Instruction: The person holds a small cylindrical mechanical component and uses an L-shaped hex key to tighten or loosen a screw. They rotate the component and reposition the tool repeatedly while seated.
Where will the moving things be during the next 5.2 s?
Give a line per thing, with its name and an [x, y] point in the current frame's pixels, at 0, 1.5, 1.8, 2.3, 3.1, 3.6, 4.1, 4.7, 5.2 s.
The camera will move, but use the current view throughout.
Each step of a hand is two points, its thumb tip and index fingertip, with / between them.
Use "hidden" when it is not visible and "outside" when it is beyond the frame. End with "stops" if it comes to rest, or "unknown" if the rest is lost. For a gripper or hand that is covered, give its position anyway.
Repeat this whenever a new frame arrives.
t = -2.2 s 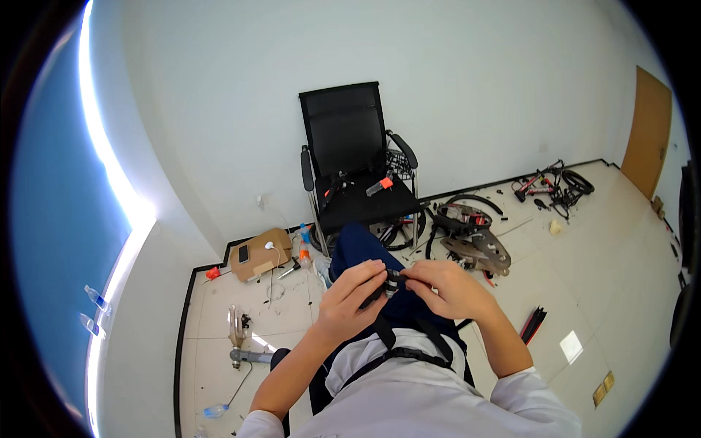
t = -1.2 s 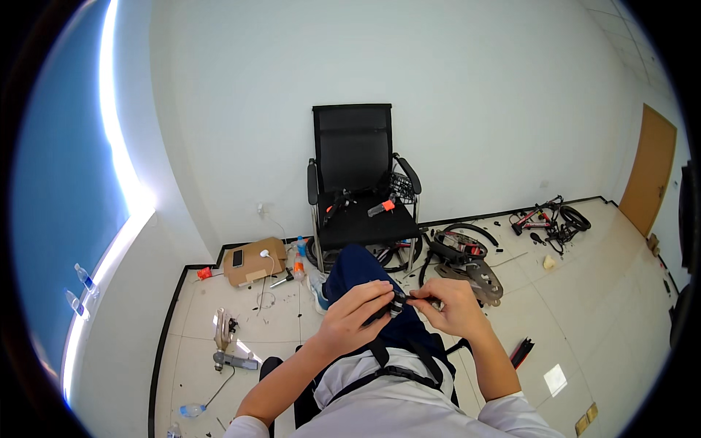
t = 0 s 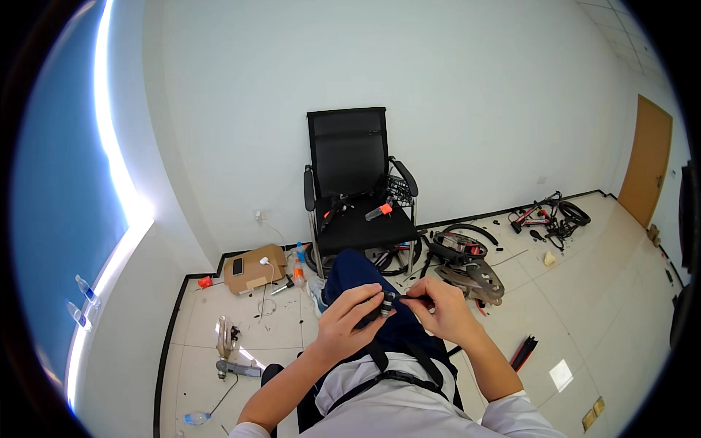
black L-shaped hex key: [416, 298] [402, 296] [398, 293] [398, 294] [398, 293] [400, 295] [406, 295] [398, 294] [398, 294]

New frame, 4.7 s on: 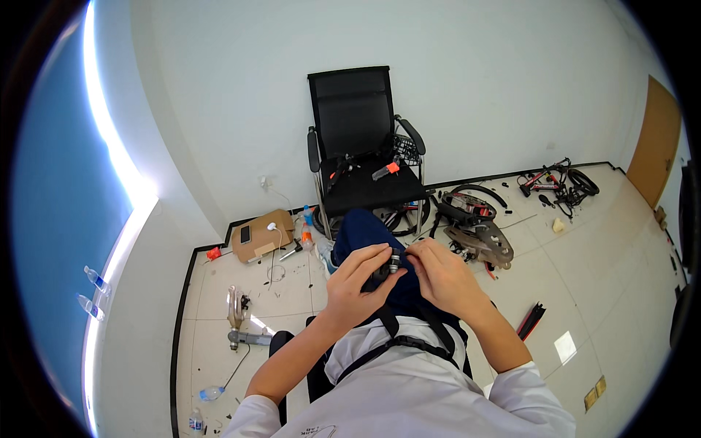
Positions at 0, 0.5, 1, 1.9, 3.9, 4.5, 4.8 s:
small black and silver mechanical component: [390, 263] [391, 263] [392, 265] [391, 267] [330, 255] [344, 263] [347, 262]
black L-shaped hex key: [407, 253] [407, 253] [414, 256] [409, 257] [384, 251] [388, 266] [391, 264]
left hand: [399, 271]/[390, 252] [401, 273]/[390, 252] [403, 272]/[391, 251] [403, 275]/[392, 255] [347, 239]/[344, 235] [361, 246]/[365, 247] [363, 246]/[363, 247]
right hand: [411, 263]/[412, 251] [415, 260]/[414, 251] [412, 262]/[416, 253] [412, 265]/[413, 256] [419, 260]/[396, 261] [407, 294]/[409, 276] [406, 283]/[408, 270]

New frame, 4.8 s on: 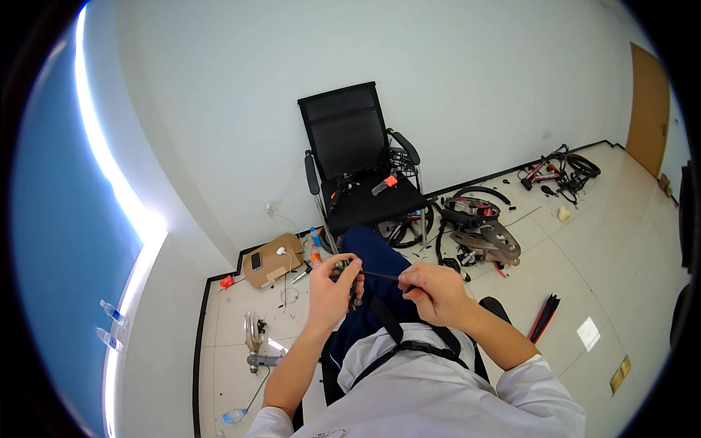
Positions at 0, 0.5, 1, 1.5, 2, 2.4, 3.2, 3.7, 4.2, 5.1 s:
small black and silver mechanical component: [346, 278] [322, 274] [322, 279] [327, 278] [365, 300] [371, 299] [359, 298] [355, 279] [337, 279] [339, 284]
black L-shaped hex key: [383, 276] [377, 259] [385, 263] [392, 264] [405, 281] [399, 281] [393, 289] [392, 281] [388, 272] [407, 268]
left hand: [359, 262]/[360, 262] [333, 256]/[328, 252] [336, 259]/[330, 255] [344, 257]/[338, 255] [374, 278]/[370, 273] [385, 282]/[379, 276] [382, 285]/[371, 280] [379, 274]/[369, 264] [359, 265]/[351, 261] [359, 267]/[351, 265]
right hand: [400, 292]/[400, 279] [418, 259]/[402, 251] [426, 267]/[408, 261] [431, 268]/[415, 258] [415, 258]/[411, 279] [404, 276]/[422, 295] [397, 294]/[423, 309] [393, 289]/[409, 303] [411, 272]/[415, 280] [416, 272]/[412, 266]

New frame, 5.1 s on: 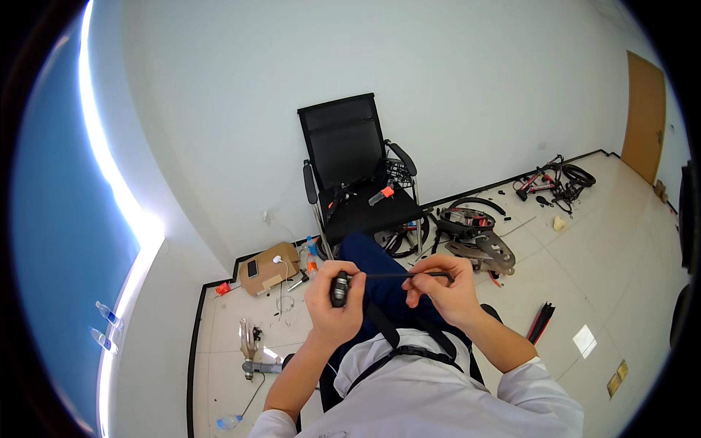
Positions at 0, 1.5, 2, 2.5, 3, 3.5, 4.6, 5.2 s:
small black and silver mechanical component: [340, 290] [342, 287] [339, 279] [341, 279] [349, 278] [336, 286] [343, 283] [366, 296]
black L-shaped hex key: [405, 275] [407, 268] [397, 259] [400, 263] [399, 264] [390, 267] [407, 276] [428, 275]
left hand: [359, 274]/[352, 271] [364, 274]/[355, 269] [354, 264]/[345, 260] [359, 266]/[351, 262] [366, 268]/[357, 262] [364, 269]/[356, 265] [364, 272]/[357, 269] [380, 283]/[377, 276]
right hand: [414, 279]/[411, 274] [387, 316]/[390, 309] [441, 429]/[488, 403] [390, 391]/[435, 373] [453, 401]/[482, 356] [421, 377]/[434, 353] [394, 277]/[389, 273] [405, 277]/[400, 285]

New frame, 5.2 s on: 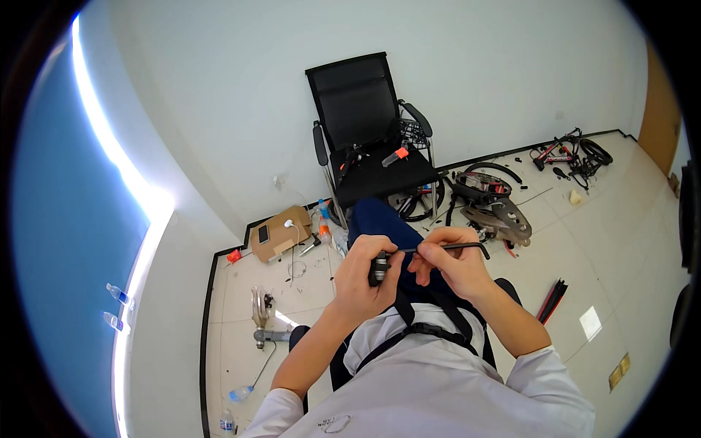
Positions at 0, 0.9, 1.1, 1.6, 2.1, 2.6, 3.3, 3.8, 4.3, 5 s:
small black and silver mechanical component: [379, 268] [376, 254] [380, 255] [348, 240] [344, 238] [349, 239] [351, 237] [348, 237] [347, 239] [362, 244]
black L-shaped hex key: [447, 246] [446, 259] [455, 255] [418, 230] [408, 229] [411, 230] [411, 233] [411, 236] stops
left hand: [394, 253]/[391, 246] [397, 246]/[395, 241] [403, 249]/[398, 242] [372, 229]/[367, 230] [366, 227]/[361, 227] [371, 228]/[366, 229] [375, 230]/[370, 231] [370, 228]/[366, 229] [370, 227]/[366, 230] [380, 232]/[381, 233]
right hand: [422, 247]/[416, 255] [418, 259]/[413, 251] [419, 255]/[421, 255] [427, 253]/[424, 225] [443, 232]/[452, 220] [446, 232]/[444, 221] [447, 240]/[446, 232] [445, 242]/[446, 223] [444, 249]/[434, 231] [435, 255]/[441, 238]

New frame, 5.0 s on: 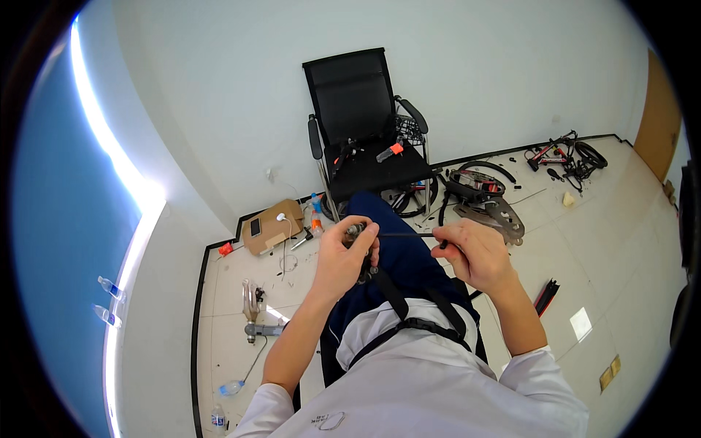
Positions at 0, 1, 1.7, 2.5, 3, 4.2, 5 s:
small black and silver mechanical component: [356, 239] [346, 233] [340, 236] [329, 233] [332, 237] stops
black L-shaped hex key: [409, 234] [407, 230] [403, 224] [395, 223] [399, 229] [402, 225] [404, 227]
left hand: [375, 227]/[376, 229] [365, 222]/[363, 224] [355, 223]/[349, 220] [349, 218]/[339, 215] [353, 222]/[342, 217] stops
right hand: [430, 251]/[437, 234] [440, 238]/[430, 233] [441, 229]/[435, 222] [437, 239]/[426, 230] [440, 224]/[436, 221] [438, 243]/[436, 224] [440, 236]/[435, 213]

